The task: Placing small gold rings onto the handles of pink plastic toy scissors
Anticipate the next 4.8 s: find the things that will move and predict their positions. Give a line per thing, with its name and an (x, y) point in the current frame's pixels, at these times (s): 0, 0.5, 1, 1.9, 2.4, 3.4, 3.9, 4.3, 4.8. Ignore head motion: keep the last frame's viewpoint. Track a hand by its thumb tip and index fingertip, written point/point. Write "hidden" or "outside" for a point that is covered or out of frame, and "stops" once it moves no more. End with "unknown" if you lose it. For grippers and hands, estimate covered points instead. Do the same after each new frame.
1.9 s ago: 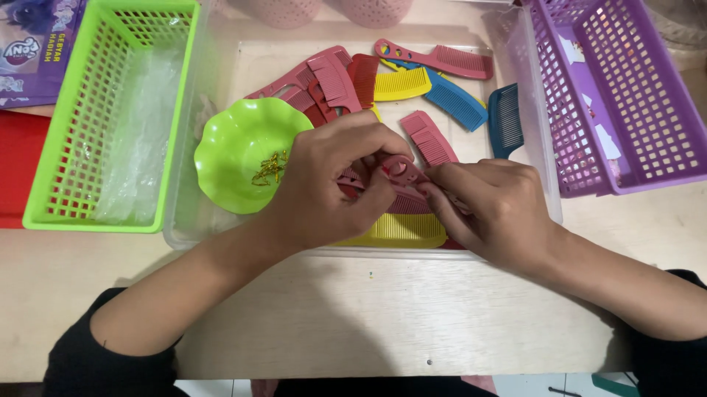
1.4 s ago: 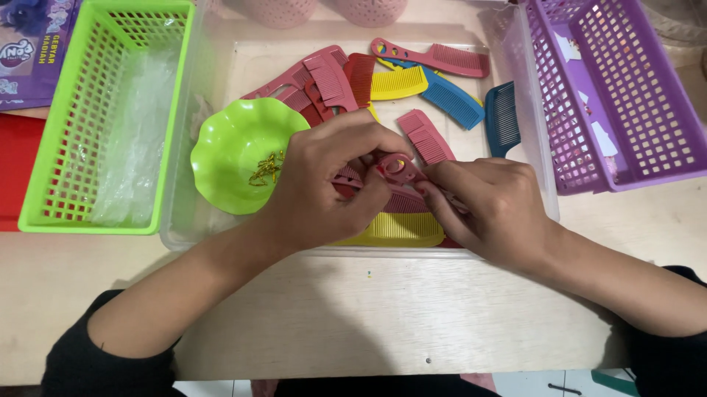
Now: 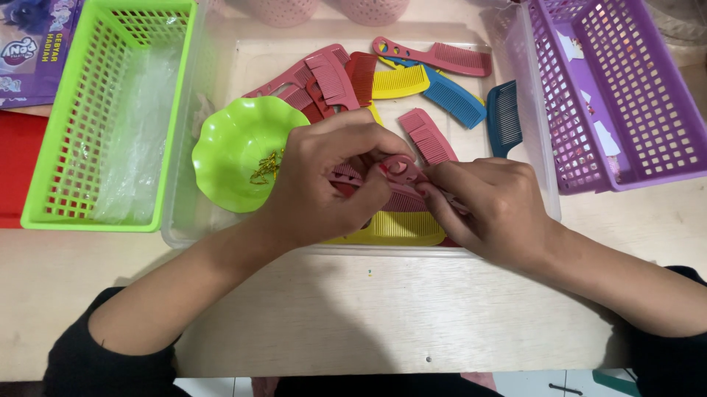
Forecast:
left hand: (391, 161)/(406, 169) (393, 164)/(408, 168) (383, 176)/(395, 179) (389, 166)/(397, 171) (384, 174)/(402, 170) (402, 157)/(388, 170) (385, 156)/(392, 164) (389, 173)/(383, 176) (411, 176)/(388, 181)
right hand: (429, 186)/(431, 185) (429, 185)/(432, 185) (423, 191)/(422, 184) (427, 188)/(431, 190) (430, 188)/(436, 190) (422, 190)/(423, 187) (426, 185)/(430, 184) (422, 188)/(428, 186) (422, 197)/(425, 152)

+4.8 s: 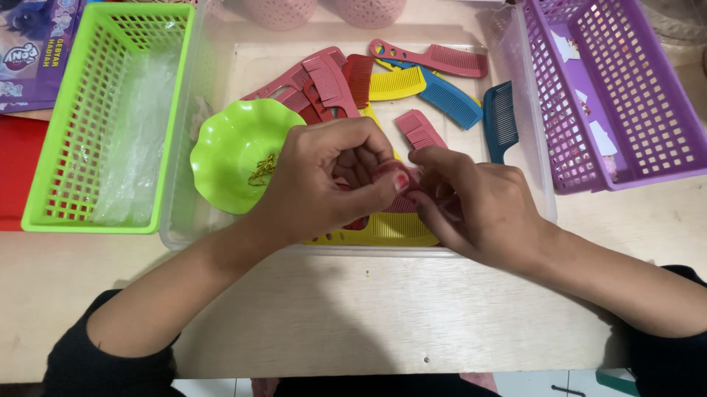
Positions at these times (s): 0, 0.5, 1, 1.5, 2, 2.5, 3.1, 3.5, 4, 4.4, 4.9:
pink plastic comb: (409, 176) (420, 180) (430, 187) (432, 195) (434, 193) (415, 170) (416, 186) (417, 191) (417, 190) (418, 188) (431, 191)
left hand: (407, 177)/(384, 183) (415, 203)/(426, 170) (413, 203)/(418, 190) (414, 210)/(419, 200) (413, 211)/(418, 200) (404, 189)/(424, 168) (408, 204)/(433, 182) (409, 206)/(433, 191) (410, 202)/(436, 184) (410, 198)/(432, 186) (409, 201)/(432, 189)
right hand: (420, 198)/(422, 153) (417, 210)/(425, 199) (418, 210)/(422, 198) (419, 213)/(419, 205) (417, 216)/(424, 203) (420, 196)/(411, 172) (415, 214)/(414, 194) (419, 218)/(417, 206) (418, 218)/(415, 194) stops

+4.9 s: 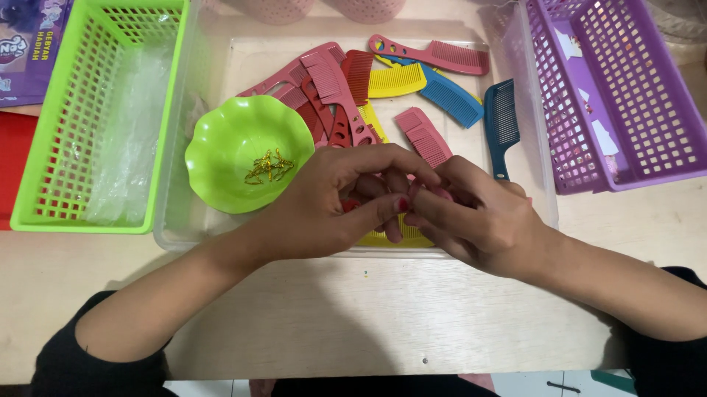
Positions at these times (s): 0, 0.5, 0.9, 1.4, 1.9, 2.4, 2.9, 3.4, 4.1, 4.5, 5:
pink plastic comb: (433, 192) (428, 201) (416, 185) (408, 185) (401, 193) (397, 201) (395, 201) (398, 195) (404, 175) (406, 167) (408, 166)
left hand: (411, 202)/(435, 191) (420, 209)/(439, 190) (380, 165)/(398, 156) (355, 144)/(382, 141) (339, 174)/(380, 162) (349, 195)/(340, 194) (352, 199)/(348, 195) (348, 184)/(354, 186) (357, 155)/(381, 145) (362, 137)/(388, 123) (360, 132)/(388, 124)
right hand: (418, 219)/(414, 197) (416, 231)/(447, 195) (414, 207)/(428, 173) (415, 203)/(427, 172) (415, 203)/(417, 191) (409, 212)/(415, 203) (413, 215)/(407, 205) (414, 207)/(410, 199) (416, 187)/(425, 190) (422, 186)/(433, 183) (423, 183)/(436, 184)

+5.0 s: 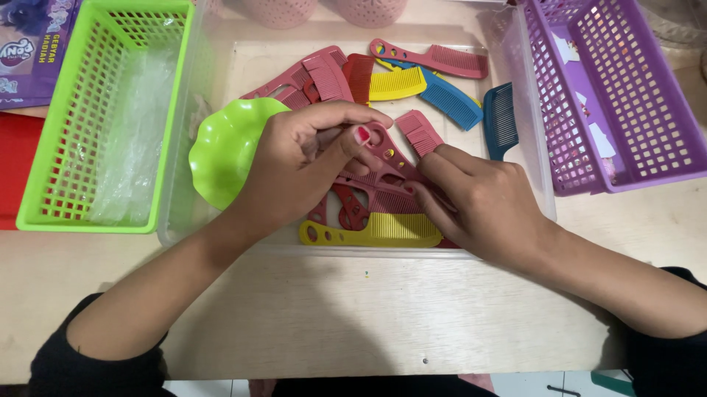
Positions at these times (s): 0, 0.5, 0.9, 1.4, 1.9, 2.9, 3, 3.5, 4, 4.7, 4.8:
pink plastic comb: (405, 168) (412, 187) (402, 179) (401, 175) (398, 171) (396, 184) (396, 184) (393, 178) stops
left hand: (358, 134)/(385, 126) (374, 160)/(398, 149) (367, 142)/(376, 148) (366, 139)/(371, 117) (343, 128)/(339, 118) (345, 128)/(345, 132) (343, 126)/(347, 128) (336, 118)/(339, 115) (327, 130)/(335, 126) (342, 138)/(365, 146) (347, 135)/(364, 148)
right hand: (420, 184)/(433, 185) (412, 202)/(419, 176) (413, 193)/(410, 188) (416, 191)/(419, 194) (422, 205)/(401, 158) (407, 240)/(396, 175) (406, 242)/(397, 178) (406, 234)/(394, 170) (400, 243)/(388, 178) (411, 221)/(393, 170) (408, 222)/(389, 171)

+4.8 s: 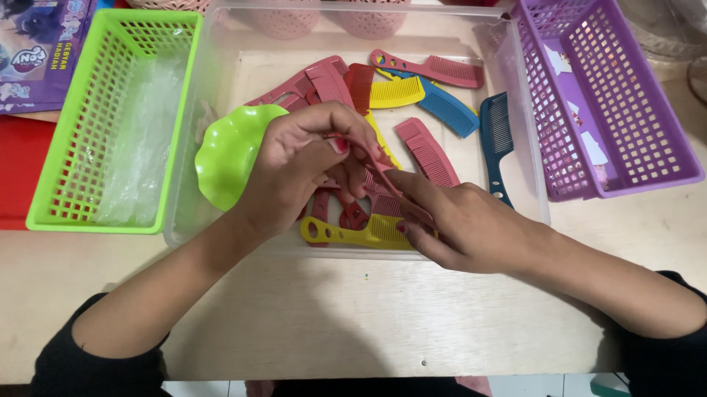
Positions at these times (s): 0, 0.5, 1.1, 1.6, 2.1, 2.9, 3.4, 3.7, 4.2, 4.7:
pink plastic comb: (390, 185) (387, 198) (388, 206) (387, 206) (390, 201) (391, 210) (396, 206) (396, 207) (398, 190) (405, 178)
left hand: (351, 142)/(367, 155) (350, 159)/(359, 170) (338, 174)/(356, 183) (345, 187)/(355, 188) (349, 174)/(364, 189) (346, 173)/(359, 195) (351, 176)/(369, 193) (353, 175)/(367, 191) (344, 142)/(365, 155) (353, 128)/(368, 114)
right hand: (409, 226)/(390, 178) (406, 229)/(384, 192) (406, 231)/(383, 202) (400, 224)/(378, 208) (399, 225)/(380, 207) (401, 228)/(380, 211) (402, 223)/(381, 213) (404, 224)/(381, 209) (411, 211)/(387, 181) (423, 200)/(408, 149)

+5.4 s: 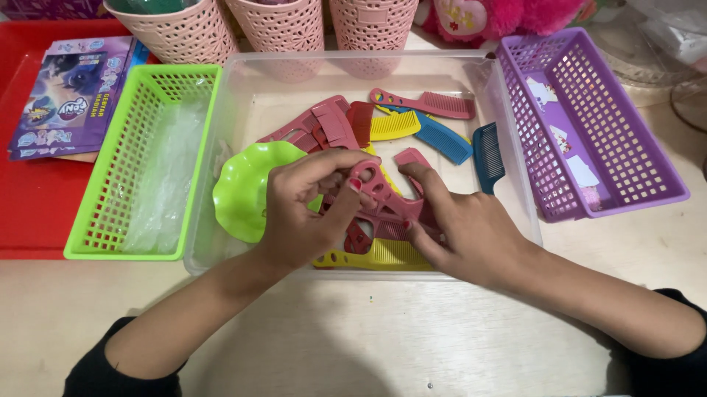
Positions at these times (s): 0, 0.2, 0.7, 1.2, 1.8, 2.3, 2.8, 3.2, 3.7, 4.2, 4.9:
left hand: (358, 181)/(374, 165) (359, 181)/(373, 175) (353, 179)/(368, 188) (359, 182)/(367, 192) (349, 186)/(358, 202) (347, 185)/(363, 198) (365, 197)/(368, 198) (380, 195)/(374, 196) (369, 190)/(365, 197) (363, 185)/(369, 186) (359, 188)/(351, 203)

